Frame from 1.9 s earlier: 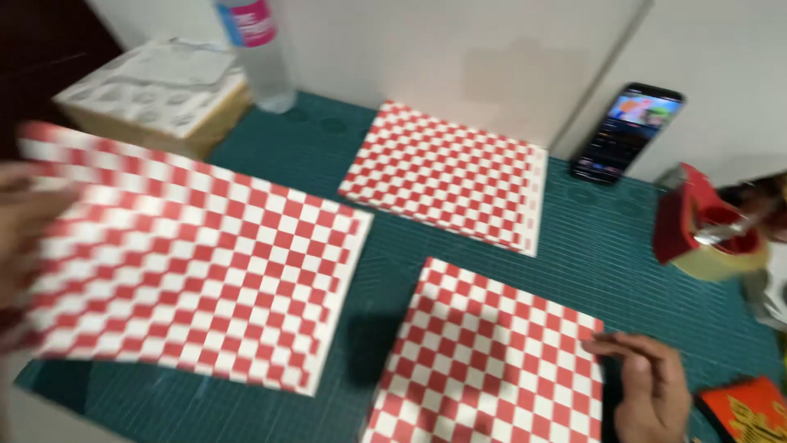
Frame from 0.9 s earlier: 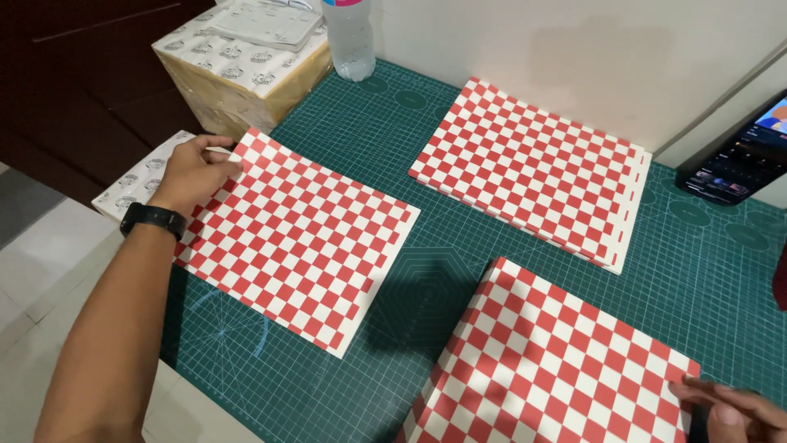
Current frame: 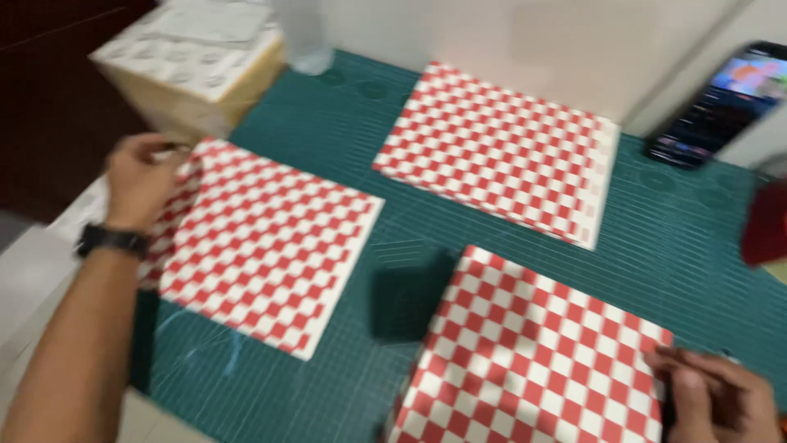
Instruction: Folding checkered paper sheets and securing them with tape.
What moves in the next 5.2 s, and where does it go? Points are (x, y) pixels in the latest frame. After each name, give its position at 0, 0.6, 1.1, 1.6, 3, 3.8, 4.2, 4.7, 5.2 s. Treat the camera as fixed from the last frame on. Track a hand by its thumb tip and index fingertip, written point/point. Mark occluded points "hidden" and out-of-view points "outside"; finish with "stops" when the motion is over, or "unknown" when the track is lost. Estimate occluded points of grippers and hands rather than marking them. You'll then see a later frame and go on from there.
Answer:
thin stack of red-and-white checkered paper with a white margin: (261, 244) (289, 236) stops
left hand: (185, 150)/(172, 141) (658, 359)/(667, 351) (644, 337)/(639, 327) (635, 338)/(634, 305) (585, 342)/(615, 342) (587, 343)/(621, 345) (595, 345)/(617, 319) (588, 343)/(623, 334) (576, 347)/(608, 344)
right hand: (686, 363)/(692, 358) (650, 374)/(683, 361) (658, 366)/(700, 356) (657, 363)/(699, 364) (700, 369)/(740, 381) (666, 356)/(711, 359) stops

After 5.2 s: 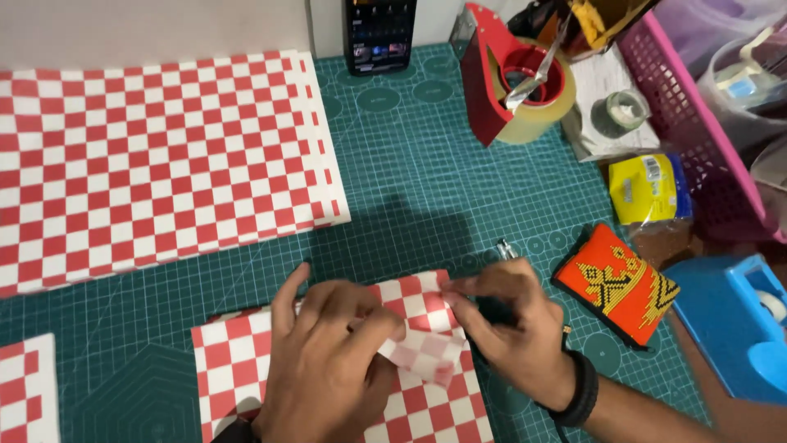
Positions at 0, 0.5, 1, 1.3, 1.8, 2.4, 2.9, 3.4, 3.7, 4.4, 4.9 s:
left hand: (372, 354)/(392, 337) (373, 354)/(390, 343) (382, 344)/(394, 335) (374, 341)/(391, 336) (380, 340)/(388, 340) (380, 338)/(387, 335) (385, 326)/(386, 340) (383, 334)/(373, 321) (382, 338)/(391, 333) stops
right hand: (449, 300)/(474, 291) (445, 307)/(465, 292) (448, 308)/(467, 295) (447, 301)/(479, 279) (448, 300)/(472, 286) (460, 312)/(497, 318) (471, 307)/(489, 312) (466, 299)/(487, 292) (451, 313)/(480, 302) (461, 294)/(479, 291) (461, 315)/(498, 305)

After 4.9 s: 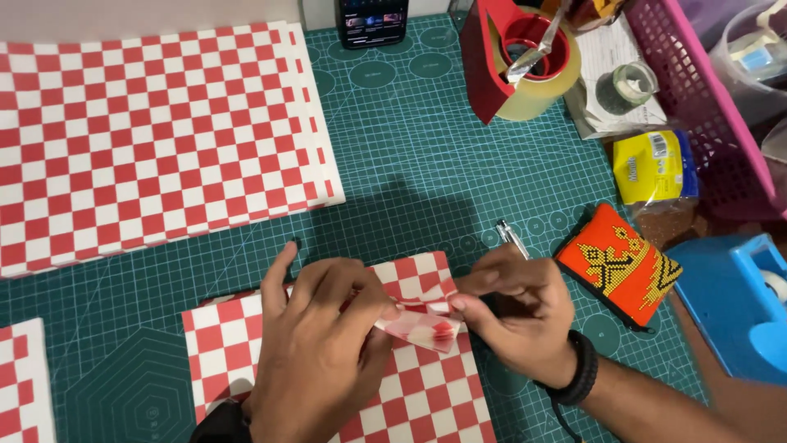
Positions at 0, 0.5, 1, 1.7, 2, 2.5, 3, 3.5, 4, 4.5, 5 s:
thick stack of red-and-white checkered paper: (338, 367) (338, 366) (337, 371) (339, 371) (339, 371) (339, 370) (340, 372) (338, 369) (336, 367) (336, 379) (343, 393)
left hand: (375, 323)/(386, 312) (370, 328)/(386, 294) (375, 318)/(384, 318) (374, 320)/(383, 321) (377, 323)/(389, 320) (374, 316)/(389, 321) (375, 321)/(384, 310) (379, 318)/(389, 316) (375, 323)/(389, 317) (372, 320)/(385, 321) (375, 327)/(383, 330)
right hand: (457, 298)/(496, 287) (444, 283)/(479, 253) (453, 307)/(489, 298) (456, 287)/(487, 273) (450, 294)/(492, 279) (446, 304)/(496, 276) (440, 285)/(472, 259) (466, 279)/(494, 275) (449, 300)/(466, 284) (451, 303)/(486, 297) (448, 279)/(468, 262)

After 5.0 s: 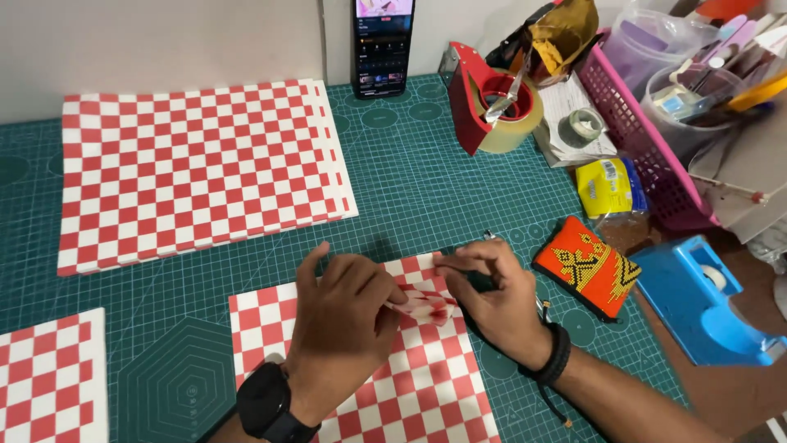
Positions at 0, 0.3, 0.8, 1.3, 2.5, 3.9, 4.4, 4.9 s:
thick stack of red-and-white checkered paper: (360, 363) (356, 356) (359, 350) stops
left hand: (387, 307)/(394, 308) (388, 301)/(391, 308) (382, 303)/(397, 271) (388, 307)/(396, 303) (389, 295)/(395, 301) (389, 303)/(388, 286) (392, 305)/(387, 292) (386, 296)/(392, 295)
right hand: (446, 272)/(461, 253) (443, 270)/(461, 257) (440, 274)/(463, 261) (442, 274)/(468, 256) (448, 285)/(484, 263) (442, 274)/(463, 256) (442, 274)/(462, 258) (446, 272)/(468, 253)

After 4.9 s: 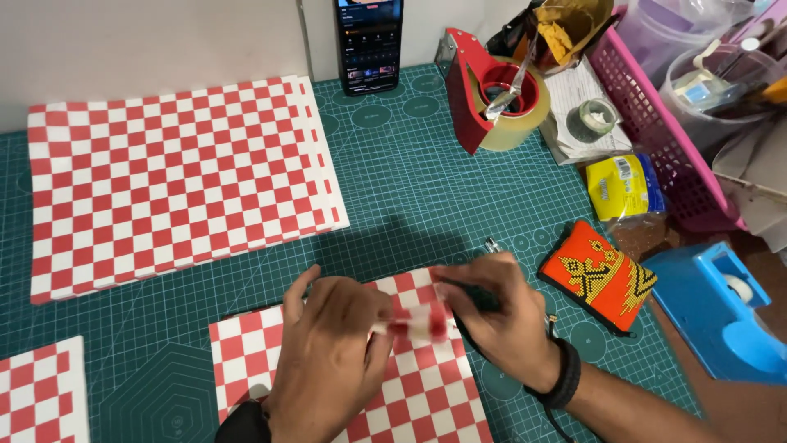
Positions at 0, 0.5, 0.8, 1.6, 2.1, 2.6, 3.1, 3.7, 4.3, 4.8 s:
left hand: (378, 321)/(383, 321) (370, 327)/(384, 326) (370, 328)/(384, 326) (380, 328)/(386, 324) (375, 328)/(387, 323) (381, 326)/(391, 326) (380, 325)/(391, 321) (385, 325)/(398, 326) (383, 327)/(394, 323) (380, 322)/(388, 325)
right hand: (442, 293)/(466, 273) (438, 294)/(460, 285) (443, 309)/(462, 298) (441, 304)/(475, 296) (435, 314)/(469, 280) (435, 299)/(461, 278) (445, 303)/(472, 283) (435, 295)/(460, 275) (438, 299)/(463, 287) (434, 308)/(455, 289)

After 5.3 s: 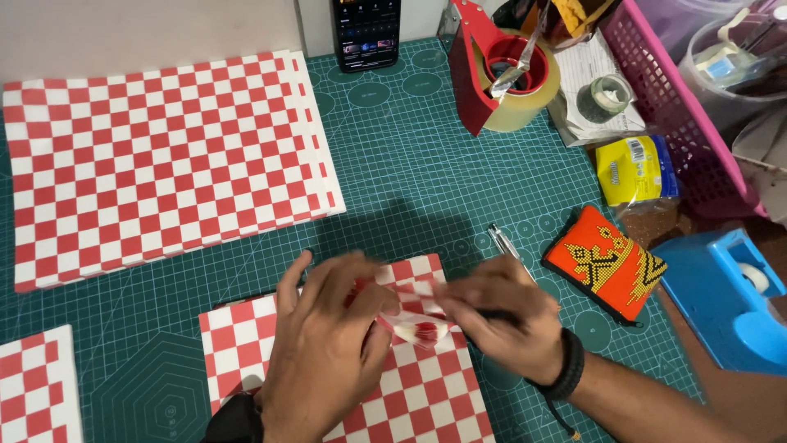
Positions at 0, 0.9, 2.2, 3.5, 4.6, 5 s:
right hand: (442, 305)/(451, 302) (436, 291)/(444, 276) (436, 282)/(460, 269) (440, 290)/(455, 278) (459, 291)/(482, 299) (439, 288)/(449, 278)

